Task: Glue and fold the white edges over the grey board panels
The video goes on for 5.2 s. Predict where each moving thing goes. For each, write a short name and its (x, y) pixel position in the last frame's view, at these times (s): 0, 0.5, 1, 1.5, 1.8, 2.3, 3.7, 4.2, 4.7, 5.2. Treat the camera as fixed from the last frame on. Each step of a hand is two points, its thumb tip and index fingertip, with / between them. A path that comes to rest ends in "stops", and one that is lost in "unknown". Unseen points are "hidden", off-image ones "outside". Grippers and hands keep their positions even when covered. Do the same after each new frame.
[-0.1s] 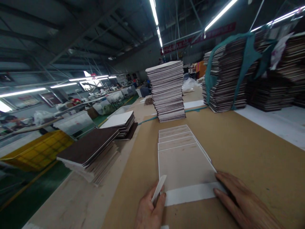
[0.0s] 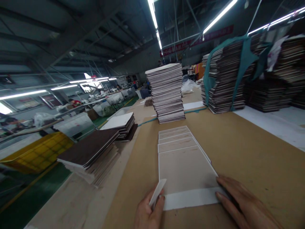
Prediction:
bunch of white strips: (157, 194) (167, 200) (182, 210) (191, 216) (192, 213) (189, 207) (185, 204) (193, 209) stops
grey board panel with white edges: (187, 174) outside stops

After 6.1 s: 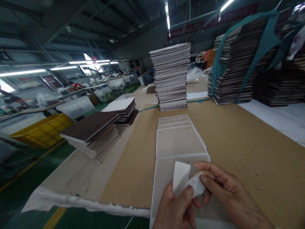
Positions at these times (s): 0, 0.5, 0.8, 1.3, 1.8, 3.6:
bunch of white strips: (183, 182) (183, 180) (186, 182) (187, 184) (190, 184) (175, 181)
left hand: (193, 184)/(193, 188) (192, 184)/(192, 191) (192, 185)/(194, 190) (185, 179)/(195, 191) (190, 182)/(197, 189) (174, 171)/(182, 178)
right hand: (199, 174)/(193, 169) (202, 168)/(200, 179) (200, 169)/(201, 181) (204, 180)/(196, 175) (199, 171)/(202, 185) (199, 175)/(196, 166)

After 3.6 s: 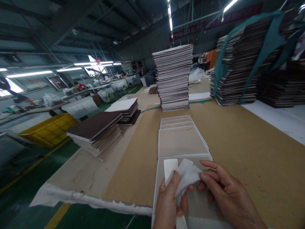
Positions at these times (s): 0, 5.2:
bunch of white strips: (177, 180) (155, 160)
grey board panel with white edges: (194, 199) (185, 179)
single white strip: (191, 176) (184, 161)
left hand: (176, 170)/(184, 177) (162, 158)/(155, 158)

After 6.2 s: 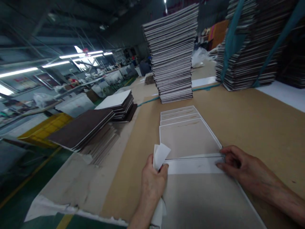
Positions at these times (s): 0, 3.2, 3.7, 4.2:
bunch of white strips: (160, 160) hidden hidden (142, 142)
grey board panel with white edges: (204, 196) outside (165, 6) (147, 9)
right hand: (219, 162)/(221, 156) outside outside (159, 21)/(160, 40)

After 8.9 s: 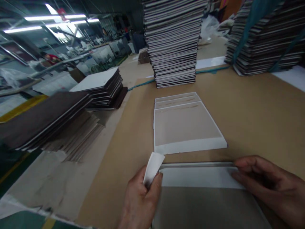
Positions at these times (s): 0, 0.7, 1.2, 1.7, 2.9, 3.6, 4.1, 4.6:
bunch of white strips: (152, 170) (154, 169) (155, 168) (156, 169) (143, 199) (150, 207) (148, 205) (145, 196)
grey board panel with white edges: (205, 204) (204, 197) (202, 196) (203, 196) (200, 219) (207, 225) (210, 227) (205, 228)
single white strip: (199, 178) (195, 175) (197, 174) (198, 175) (187, 179) (212, 180) (203, 183) (202, 180)
right hand: (234, 171)/(235, 168) (231, 166)/(233, 162) (230, 169)/(235, 162) (229, 168)/(233, 163) (230, 206)/(214, 180) (177, 206)/(164, 180) unknown

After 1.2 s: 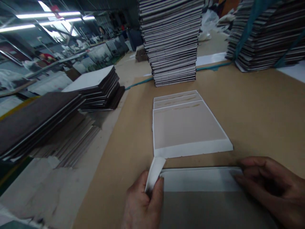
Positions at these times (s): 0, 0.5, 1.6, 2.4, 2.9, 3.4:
bunch of white strips: (154, 175) (155, 175) (141, 212) (150, 219) (147, 218) (144, 208)
grey board panel with white edges: (207, 206) (208, 206) outside outside outside outside
single white strip: (201, 181) (201, 181) (190, 187) (218, 188) (209, 192) (207, 189)
left hand: (161, 177)/(158, 189) (161, 176)/(158, 189) (150, 212)/(154, 211) (154, 219)/(160, 213) (153, 218)/(159, 216) (151, 212)/(155, 206)
right hand: (237, 174)/(241, 166) (235, 173)/(239, 166) (239, 217)/(220, 188) (180, 218)/(165, 187) unknown

